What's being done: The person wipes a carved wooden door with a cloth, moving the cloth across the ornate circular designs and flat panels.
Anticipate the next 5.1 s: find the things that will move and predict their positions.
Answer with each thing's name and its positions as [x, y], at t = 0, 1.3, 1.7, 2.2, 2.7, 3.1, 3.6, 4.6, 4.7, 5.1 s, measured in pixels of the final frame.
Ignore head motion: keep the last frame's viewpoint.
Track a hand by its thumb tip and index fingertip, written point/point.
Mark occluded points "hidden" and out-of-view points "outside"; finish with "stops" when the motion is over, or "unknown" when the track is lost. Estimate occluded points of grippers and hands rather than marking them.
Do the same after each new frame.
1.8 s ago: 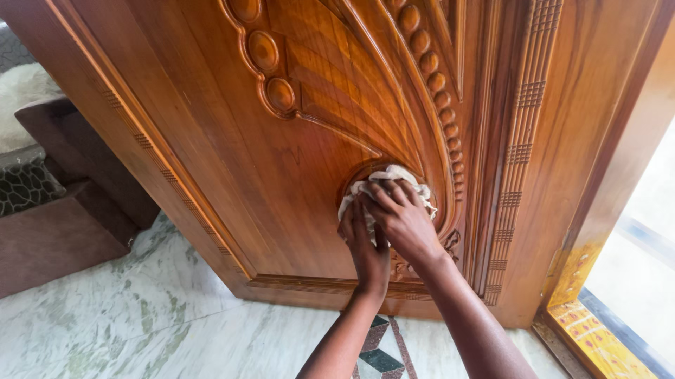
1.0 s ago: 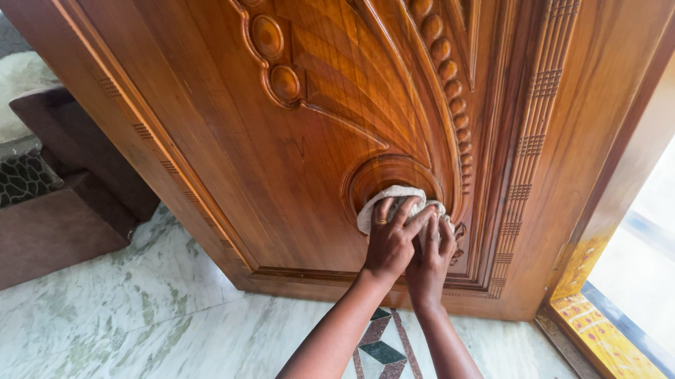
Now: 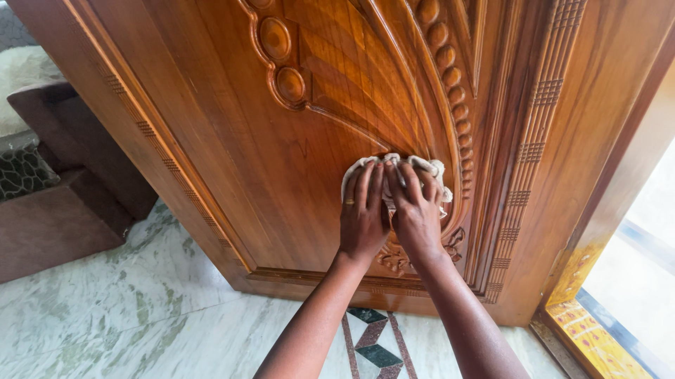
off-white cleaning cloth: [393, 179] [421, 172] [438, 200] [419, 239] [390, 254] [406, 250] [383, 255] [370, 270] [375, 271] [402, 277]
left hand: [385, 193]/[380, 164] [407, 196]/[394, 164] [431, 212]/[447, 185] [403, 248]/[426, 230] [383, 274]/[381, 241] [395, 280]/[394, 247] [374, 283]/[378, 247] [372, 290]/[364, 264] [374, 289]/[369, 265] [396, 290]/[401, 276]
right hand: [402, 201]/[390, 167] [424, 187]/[406, 157] [456, 215]/[449, 188] [429, 258]/[430, 231] [400, 271]/[403, 242] [416, 267]/[418, 237] [402, 267]/[398, 241] [378, 289]/[376, 260] [382, 291]/[380, 262] [400, 302]/[408, 274]

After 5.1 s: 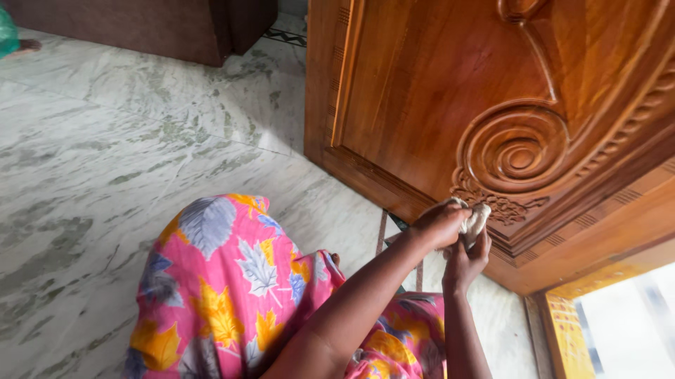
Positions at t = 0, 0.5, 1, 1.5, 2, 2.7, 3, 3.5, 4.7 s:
off-white cleaning cloth: [470, 219] [587, 131] [526, 111] [474, 95] [427, 67] [426, 69] [390, 49] [356, 75] [378, 160]
left hand: [458, 227]/[467, 218] [559, 142]/[573, 131] [500, 122]/[518, 99] [461, 121]/[483, 89] [416, 94]/[422, 59] [409, 96]/[425, 63] [381, 76]/[385, 43] [350, 101]/[347, 67] [357, 177]/[372, 152]
right hand: [458, 236]/[477, 219] [566, 156]/[600, 125] [527, 130]/[547, 107] [481, 122]/[506, 84] [434, 82]/[444, 49] [432, 82]/[446, 52] [396, 61]/[399, 26] [362, 82]/[354, 51] [392, 169]/[379, 142]

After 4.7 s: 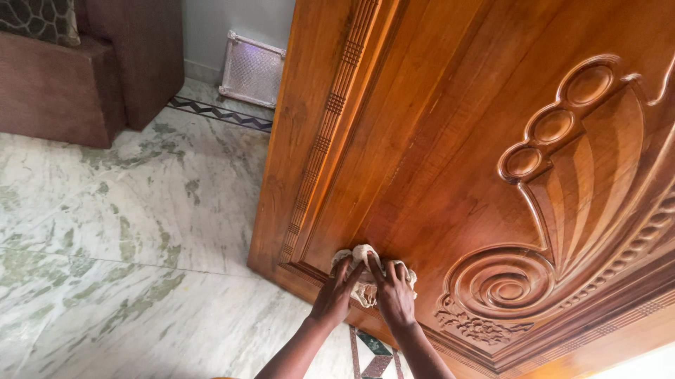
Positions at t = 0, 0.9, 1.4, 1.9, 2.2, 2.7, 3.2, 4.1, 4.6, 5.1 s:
off-white cleaning cloth: [369, 272] [399, 222] [344, 219] [327, 231] [323, 242] [321, 252] [324, 263] [362, 288] [385, 302] [421, 303]
left hand: [341, 290]/[361, 262] [372, 252]/[378, 218] [320, 241]/[320, 213] [310, 258]/[308, 230] [310, 267]/[306, 240] [317, 276]/[306, 252] [331, 285]/[312, 260] [342, 309]/[349, 284] [361, 322]/[371, 297] [396, 325]/[401, 294]
right hand: [387, 283]/[371, 254] [406, 226]/[405, 199] [352, 226]/[339, 194] [326, 239]/[318, 210] [321, 251]/[314, 223] [316, 262]/[311, 240] [314, 272]/[312, 251] [362, 300]/[351, 274] [391, 317]/[381, 286] [420, 318]/[420, 291]

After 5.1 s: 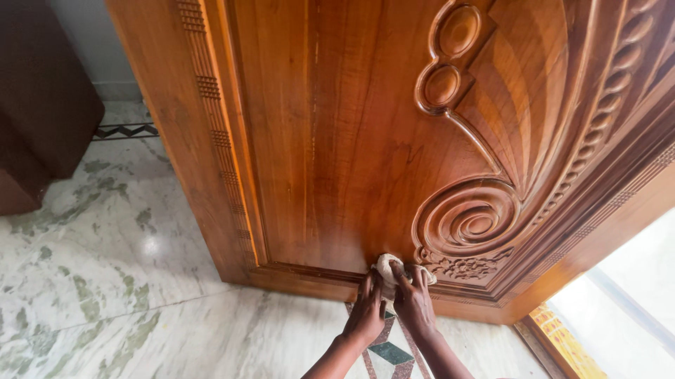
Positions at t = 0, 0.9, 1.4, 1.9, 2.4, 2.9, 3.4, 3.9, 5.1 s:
off-white cleaning cloth: [399, 274] [398, 258] [390, 249] [391, 234] [375, 244] [379, 247] [375, 249] [372, 259] [346, 244]
left hand: [382, 303]/[378, 270] [372, 283]/[392, 256] [376, 274]/[382, 245] [388, 273]/[387, 244] [365, 268]/[368, 238] [365, 269]/[369, 240] [359, 270]/[365, 242] [357, 281]/[362, 252] [327, 258]/[336, 230]
right hand: [401, 290]/[392, 263] [396, 280]/[412, 249] [396, 265]/[406, 236] [402, 253]/[400, 231] [386, 268]/[376, 242] [391, 265]/[382, 244] [390, 270]/[380, 243] [388, 268]/[377, 253] [369, 268]/[368, 242]

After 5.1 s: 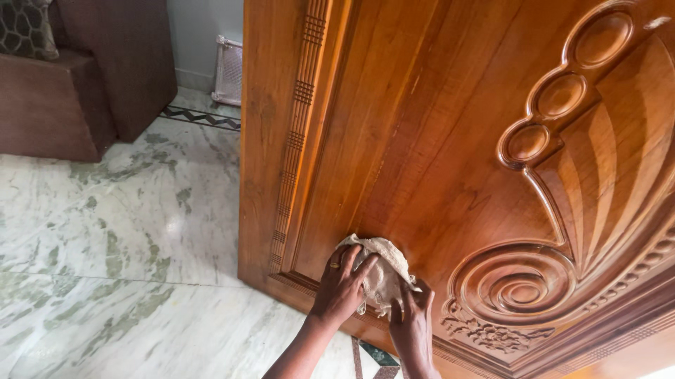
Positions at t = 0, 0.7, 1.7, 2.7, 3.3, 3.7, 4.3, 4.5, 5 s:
off-white cleaning cloth: [379, 272] [361, 243] [307, 219] [281, 261] [302, 279] [324, 290] [380, 313] [399, 311] [423, 295]
left hand: [355, 280]/[373, 255] [339, 259]/[354, 230] [287, 235]/[298, 204] [279, 264]/[256, 245] [290, 279]/[273, 260] [310, 286]/[298, 268] [364, 314]/[356, 295] [380, 316]/[373, 292] [399, 310]/[399, 276]
right hand: [396, 301]/[401, 275] [384, 266]/[387, 243] [323, 251]/[328, 219] [301, 295]/[287, 263] [317, 303]/[302, 271] [339, 312]/[325, 282] [396, 330]/[380, 300] [418, 336]/[404, 297] [438, 320]/[434, 282]

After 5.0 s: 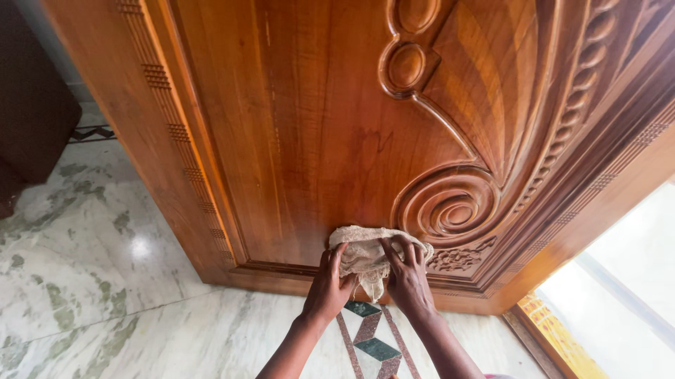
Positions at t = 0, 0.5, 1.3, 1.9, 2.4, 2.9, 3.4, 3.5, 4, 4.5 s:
off-white cleaning cloth: [374, 253] [385, 226] [417, 233] [459, 205] [464, 218] [465, 225] [468, 224] [466, 230] [451, 244] [423, 253]
left hand: [355, 275]/[345, 242] [366, 267]/[349, 225] [405, 273]/[389, 237] [450, 226]/[435, 190] [452, 240]/[457, 207] [454, 245]/[466, 215] [461, 239]/[476, 218] [455, 245]/[472, 225] [438, 255]/[456, 238] [403, 272]/[414, 250]
right hand: [396, 271]/[381, 236] [397, 247]/[398, 206] [424, 254]/[416, 214] [464, 238]/[466, 193] [456, 247]/[477, 215] [460, 250]/[481, 225] [479, 258]/[485, 225] [479, 260]/[484, 233] [452, 271]/[458, 246] [435, 271]/[429, 256]

